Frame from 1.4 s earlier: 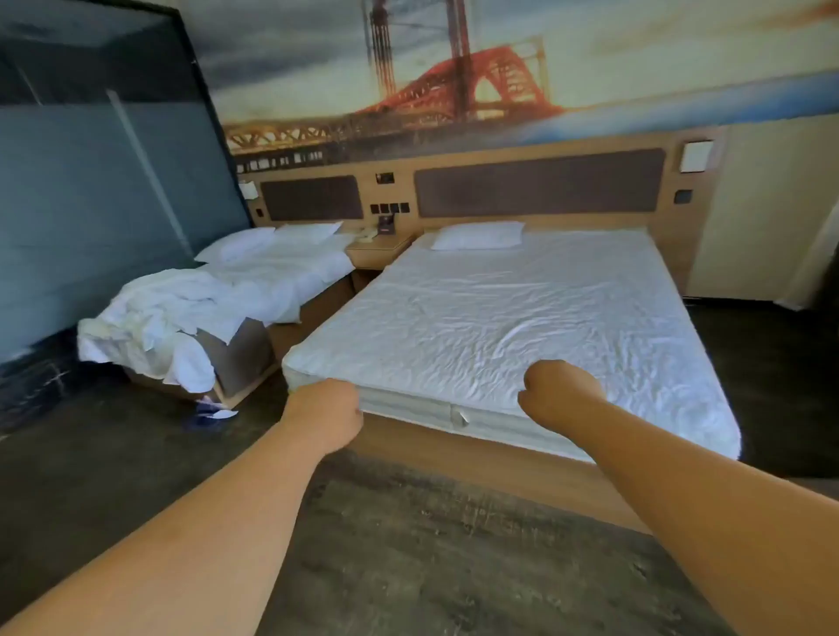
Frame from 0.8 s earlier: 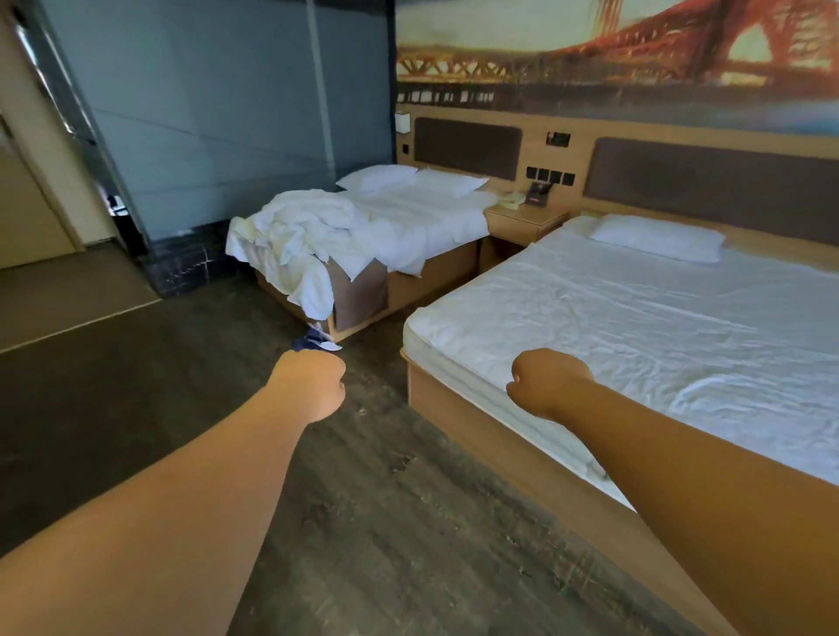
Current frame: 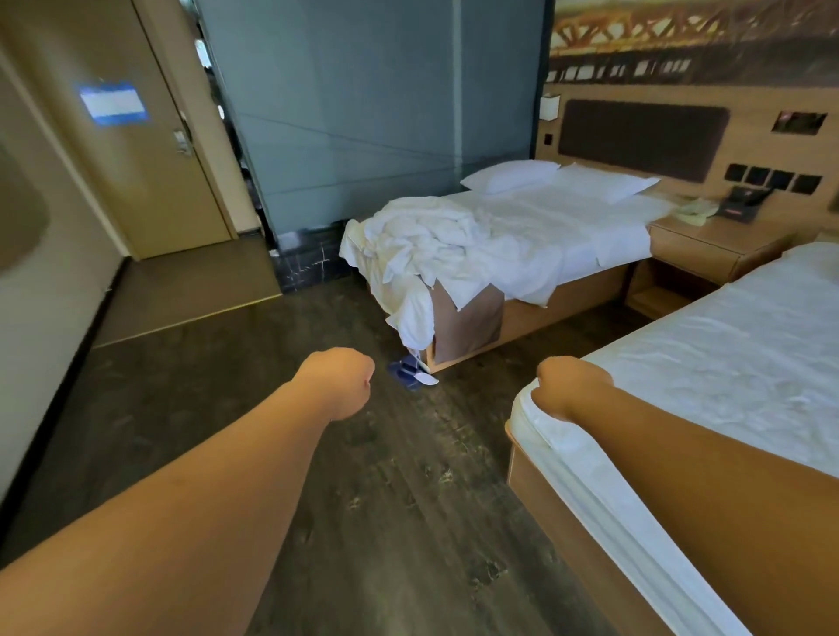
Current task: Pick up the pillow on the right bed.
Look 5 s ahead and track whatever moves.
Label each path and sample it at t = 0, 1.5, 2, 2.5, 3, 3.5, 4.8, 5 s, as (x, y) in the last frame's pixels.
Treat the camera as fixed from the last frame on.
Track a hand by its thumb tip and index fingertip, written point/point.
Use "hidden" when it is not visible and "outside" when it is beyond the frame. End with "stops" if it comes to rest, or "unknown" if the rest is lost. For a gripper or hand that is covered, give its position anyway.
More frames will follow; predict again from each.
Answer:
left hand: (362, 376)/(359, 386) (475, 189)/(472, 187) (549, 178)/(545, 174) (664, 155)/(660, 154) (730, 161)/(725, 158) (799, 176)/(788, 176) (806, 213)/(800, 209) (805, 211)/(797, 208)
right hand: (542, 397)/(543, 385) (557, 205)/(557, 207) (617, 185)/(617, 189) (736, 169)/(731, 170) (800, 179)/(798, 182) outside outside outside

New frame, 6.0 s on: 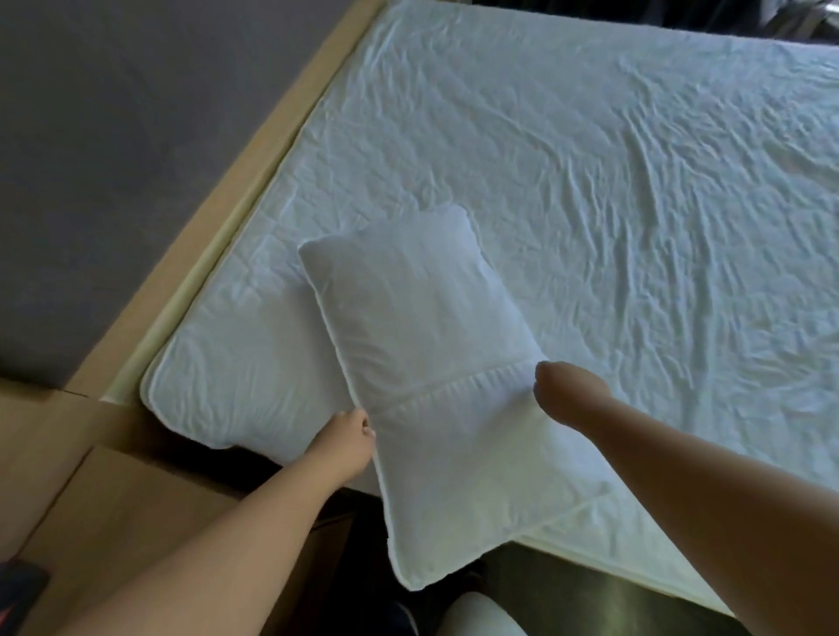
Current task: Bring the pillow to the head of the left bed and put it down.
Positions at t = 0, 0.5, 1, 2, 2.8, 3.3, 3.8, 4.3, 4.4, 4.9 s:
white pillow with one quilted side: (446, 387) (452, 399) (457, 401) outside outside outside outside outside outside outside
left hand: (369, 427)/(367, 432) (359, 354)/(363, 378) (358, 328)/(369, 352) outside outside unknown
right hand: (549, 385)/(550, 394) (514, 308)/(524, 333) (548, 308)/(542, 335) outside unknown

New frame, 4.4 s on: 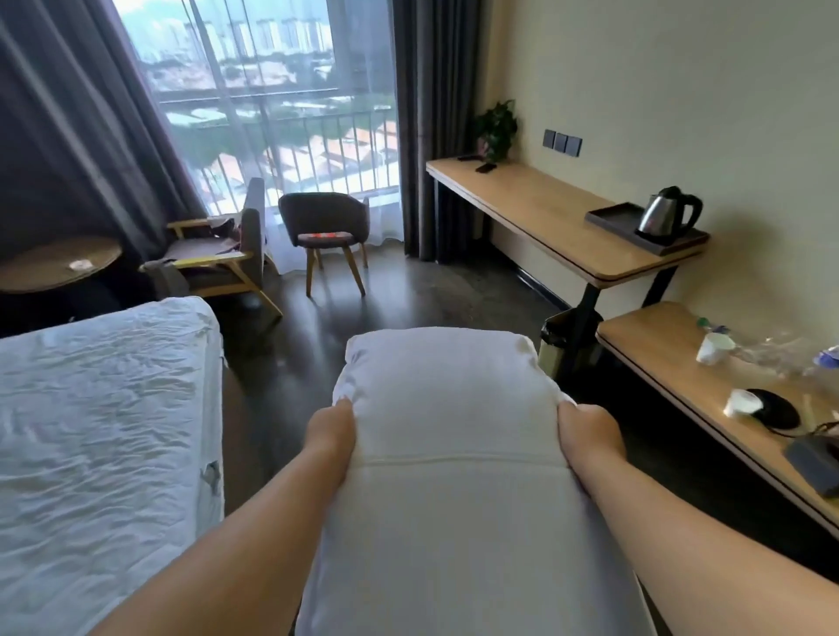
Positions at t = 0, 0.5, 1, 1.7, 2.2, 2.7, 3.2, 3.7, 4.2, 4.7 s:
white pillow with one quilted side: (456, 469) (396, 317) (341, 247) (286, 201) (221, 197) (149, 196) (66, 207) outside outside outside
left hand: (343, 397)/(348, 419) (303, 292)/(300, 317) (273, 240)/(274, 257) (228, 194)/(236, 209) (166, 199)/(172, 213) (96, 198)/(103, 211) (11, 215)/(23, 227) outside outside outside
right hand: (565, 399)/(553, 429) (452, 260)/(452, 282) (379, 205)/(381, 220) (308, 174)/(309, 183) (231, 166)/(236, 176) (151, 170)/(158, 179) (47, 182)/(56, 189) outside outside outside

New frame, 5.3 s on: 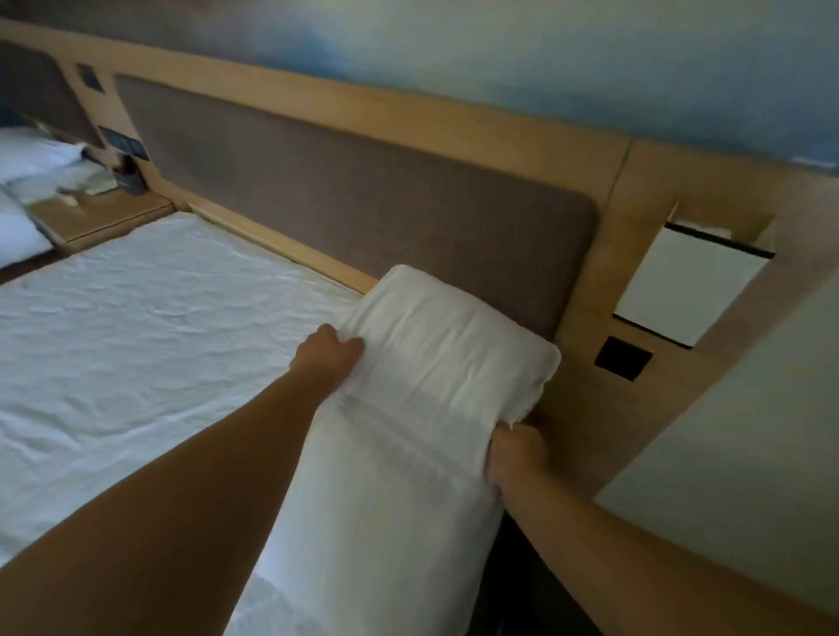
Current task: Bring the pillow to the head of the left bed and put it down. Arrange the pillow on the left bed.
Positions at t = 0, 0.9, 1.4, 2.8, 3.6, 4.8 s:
white pillow with one quilted side: (406, 439) (349, 413) (345, 408) (339, 359) (355, 390) (356, 317)
left hand: (358, 336)/(333, 338) (331, 445)/(311, 417) (273, 430)/(256, 435) (298, 411)/(290, 421) (351, 413)/(322, 390) (314, 377)/(319, 377)
right hand: (498, 422)/(493, 437) (407, 394)/(404, 362) (347, 360)/(329, 351) (393, 319)/(389, 323) (393, 367)/(372, 342) (359, 290)/(346, 281)

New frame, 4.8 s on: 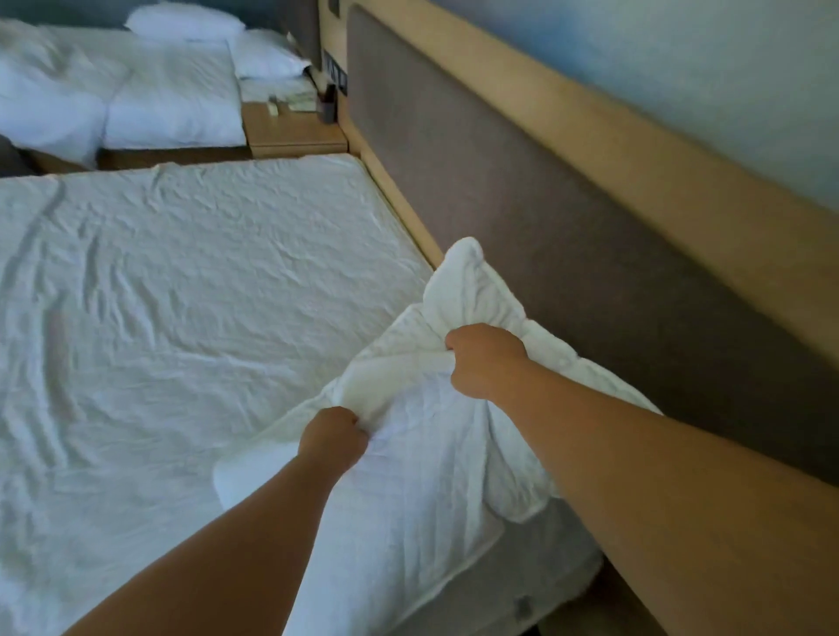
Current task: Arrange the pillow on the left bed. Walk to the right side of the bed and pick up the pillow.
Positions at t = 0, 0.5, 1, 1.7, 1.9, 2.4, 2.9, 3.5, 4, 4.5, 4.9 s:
white pillow with one quilted side: (426, 426) (526, 382) (570, 402) (549, 374) (544, 378) (548, 381) (539, 393) (548, 375) hidden hidden hidden
left hand: (352, 438)/(357, 442) (455, 399)/(448, 411) (472, 407)/(476, 413) (465, 404)/(469, 409) (475, 399)/(472, 400) (478, 424)/(460, 400) (446, 424)/(431, 408) (156, 397)/(168, 401) unknown
right hand: (454, 367)/(447, 342) (545, 304)/(540, 297) (585, 328)/(576, 315) (559, 319)/(557, 301) (550, 321)/(554, 288) (541, 324)/(542, 274) (527, 319)/(534, 280) (414, 306)/(415, 321) (48, 484)/(49, 516) unknown

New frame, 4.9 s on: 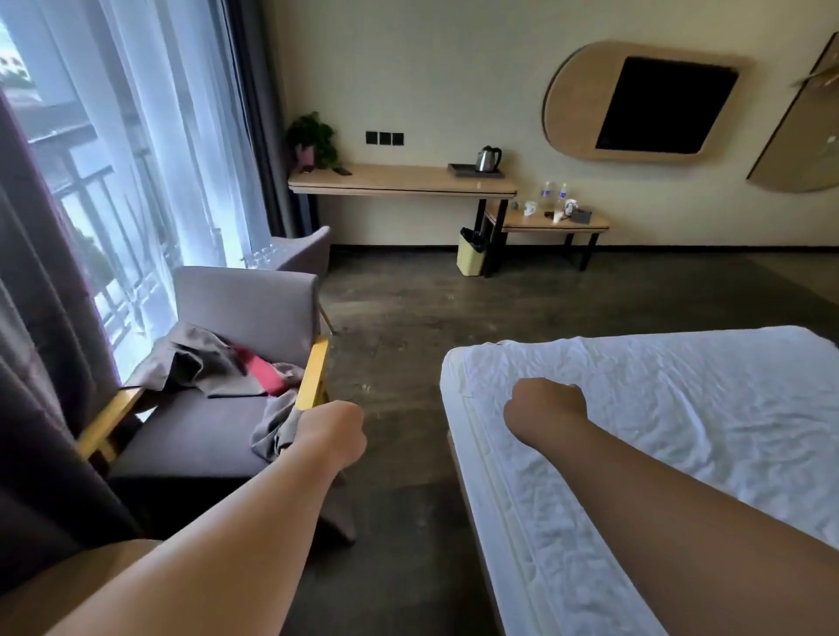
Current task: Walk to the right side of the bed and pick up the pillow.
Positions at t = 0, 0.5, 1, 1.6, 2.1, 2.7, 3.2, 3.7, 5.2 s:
left hand: (352, 429)/(349, 430) (342, 318)/(336, 321) (324, 276)/(323, 282) (349, 198)/(346, 202) (403, 171)/(402, 174) (506, 170)/(503, 173) (585, 162)/(581, 166) (634, 176)/(631, 179) outside
right hand: (519, 404)/(521, 402) (488, 315)/(487, 317) (436, 249)/(435, 255) (430, 196)/(427, 199) (468, 172)/(467, 175) (549, 175)/(546, 180) (630, 181)/(629, 185) (679, 178)/(679, 183) outside

